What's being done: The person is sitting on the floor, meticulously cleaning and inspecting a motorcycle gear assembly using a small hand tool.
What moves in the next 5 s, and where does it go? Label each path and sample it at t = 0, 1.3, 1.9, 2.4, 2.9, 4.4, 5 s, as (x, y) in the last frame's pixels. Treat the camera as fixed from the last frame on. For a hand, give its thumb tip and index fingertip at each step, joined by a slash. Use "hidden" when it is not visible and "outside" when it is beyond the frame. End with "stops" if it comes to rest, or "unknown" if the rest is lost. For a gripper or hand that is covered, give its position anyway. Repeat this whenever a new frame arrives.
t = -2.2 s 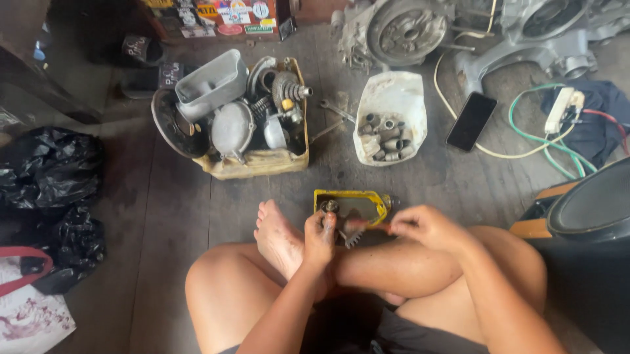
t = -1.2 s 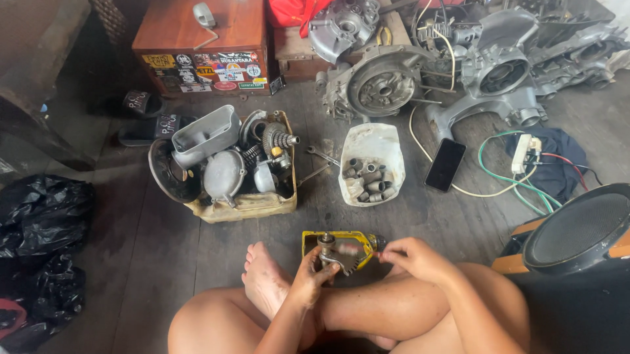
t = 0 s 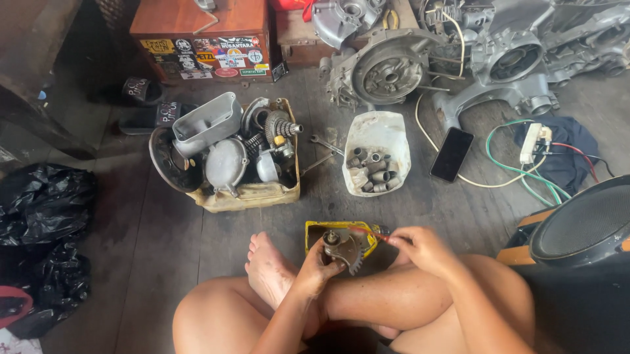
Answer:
red toothbrush: (382, 237) (364, 264) (373, 247) (362, 264) (361, 253) (366, 252) (369, 248)
left hand: (342, 267)/(343, 238) (335, 246)/(335, 250) (329, 241)/(334, 247) (324, 236)/(337, 252) (326, 240)/(337, 249) (329, 239)/(348, 242) (326, 237)/(340, 240)
right hand: (394, 242)/(390, 245) (384, 267)/(380, 267) (387, 252)/(385, 254) (377, 264)/(375, 268) (376, 256)/(373, 255) (377, 253)/(377, 255) (385, 247)/(386, 248)

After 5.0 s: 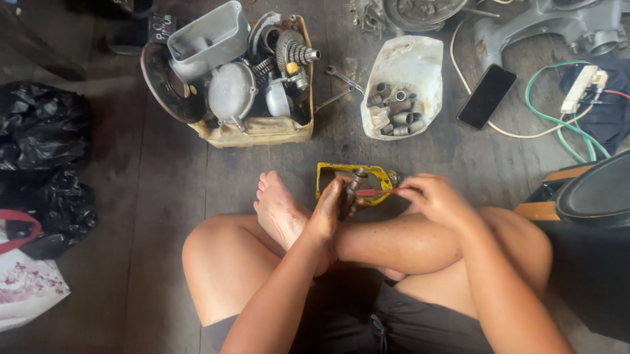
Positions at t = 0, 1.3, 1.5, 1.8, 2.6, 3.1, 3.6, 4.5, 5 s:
metal shaft with toothed sector gear: (350, 191) (350, 188) (349, 187) (348, 186) (343, 184) (344, 187) (345, 186) (344, 180) (344, 185)
red toothbrush: (382, 192) (374, 188) (374, 196) (377, 188) (371, 195) (374, 200) (374, 193) (370, 204) (366, 216)
left hand: (336, 179)/(351, 182) (326, 176)/(348, 173) (327, 175)/(344, 172) (334, 173)/(344, 170) (320, 173)/(339, 170) (325, 177)/(337, 175) (325, 171)/(339, 171) (315, 168)/(343, 171) (321, 170)/(342, 173)
right hand: (400, 192)/(400, 193) (392, 192)/(393, 192) (388, 197)/(389, 199) (393, 191)/(396, 193) (389, 196)/(390, 198) (390, 200)/(390, 203) (387, 196)/(391, 198) (384, 207)/(384, 210) (380, 215)/(384, 214)

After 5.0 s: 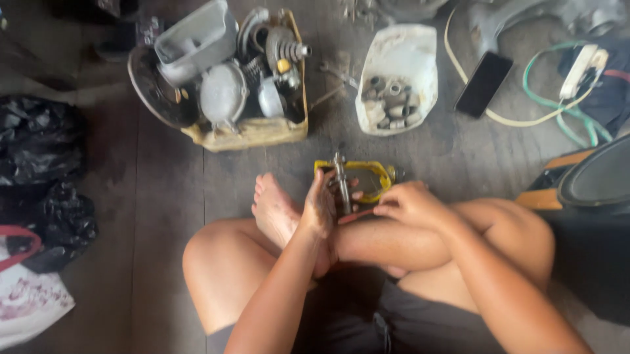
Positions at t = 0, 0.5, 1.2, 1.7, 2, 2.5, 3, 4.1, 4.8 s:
metal shaft with toothed sector gear: (342, 183) (341, 181) (342, 185) (345, 194) (341, 191) (343, 197) (340, 193) stops
red toothbrush: (365, 213) (366, 210) (370, 208) (367, 202) (368, 202) (365, 207) (365, 197) (360, 212) (365, 205)
left hand: (317, 169)/(339, 171) (323, 174)/(332, 170) (327, 179)/(341, 172) (328, 179)/(350, 179) (330, 179)/(346, 177) (336, 185)/(349, 184) (335, 180)/(346, 178) (334, 177)/(345, 180) (343, 183)/(344, 182)
right hand: (379, 212)/(383, 211) (374, 210)/(384, 209) (382, 209)/(388, 206) (377, 202)/(387, 202) (381, 201)/(388, 198) (376, 206)/(384, 206) (377, 197)/(384, 197) (375, 210)/(383, 211) (374, 205)/(383, 204)

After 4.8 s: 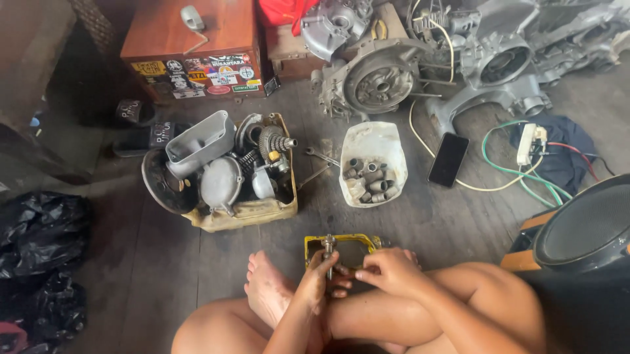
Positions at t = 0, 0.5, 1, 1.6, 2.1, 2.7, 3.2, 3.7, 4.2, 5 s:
metal shaft with toothed sector gear: (329, 260) (325, 254) (322, 253) (321, 253) (321, 261) (320, 257) (316, 245) (322, 252) (322, 257) (326, 259)
red toothbrush: (354, 273) (357, 266) (362, 271) (369, 275) (370, 286) (369, 279) (351, 268) (348, 279) (346, 276) (348, 285)
left hand: (332, 253)/(334, 252) (332, 258)/(331, 247) (328, 257)/(324, 246) (328, 257)/(324, 246) (327, 265)/(323, 256) (328, 258)/(326, 248) (320, 251)/(321, 236) (314, 243)/(323, 245) (310, 241)/(327, 250) (313, 247)/(331, 246)
right hand: (363, 272)/(371, 271) (366, 271)/(368, 271) (370, 272)/(368, 263) outside outside/(562, 337) (476, 341)/outside (361, 277)/(357, 266) (366, 272)/(365, 274) stops

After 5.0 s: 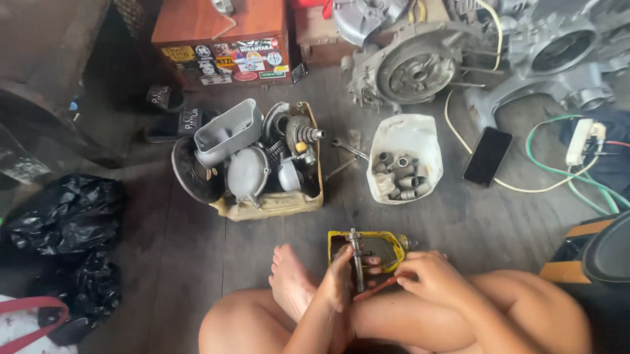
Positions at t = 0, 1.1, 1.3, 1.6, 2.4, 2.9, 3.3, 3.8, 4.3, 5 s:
red toothbrush: (379, 287) (385, 266) (386, 269) (380, 284) (389, 271) (378, 285) (380, 291) (387, 266) (380, 279) (383, 273)
left hand: (345, 245)/(363, 245) (351, 248)/(361, 249) (354, 246)/(363, 247) (356, 246)/(365, 247) (357, 249)/(368, 250) (356, 248)/(363, 245) (356, 246)/(359, 243) (358, 249)/(360, 244) (359, 248)/(361, 245) (336, 236)/(360, 242)

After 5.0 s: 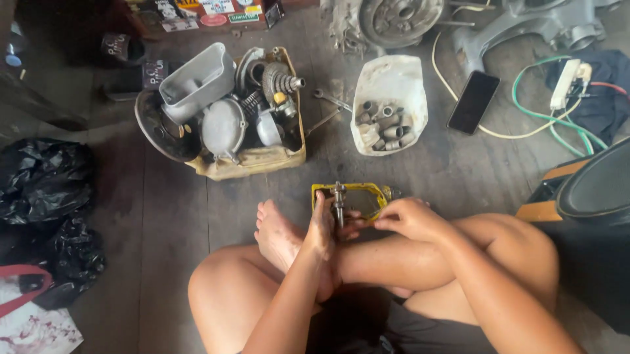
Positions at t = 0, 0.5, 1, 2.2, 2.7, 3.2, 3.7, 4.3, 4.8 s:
red toothbrush: (365, 224) (369, 216) (364, 221) (365, 205) (369, 209) (370, 207) (377, 200) stops
left hand: (317, 192)/(341, 197) (319, 192)/(342, 197) (326, 196)/(349, 205) (345, 206)/(347, 207) (339, 205)/(347, 203) (356, 215)/(347, 199) (349, 214)/(342, 195) (358, 217)/(350, 195) (357, 214)/(350, 197)
right hand: (380, 227)/(381, 227) (380, 219)/(382, 220) (377, 224)/(380, 226) (376, 212)/(375, 213) (379, 214)/(379, 214) (390, 210)/(387, 208) (397, 204)/(393, 201) (391, 206)/(392, 209) (387, 206)/(390, 210)

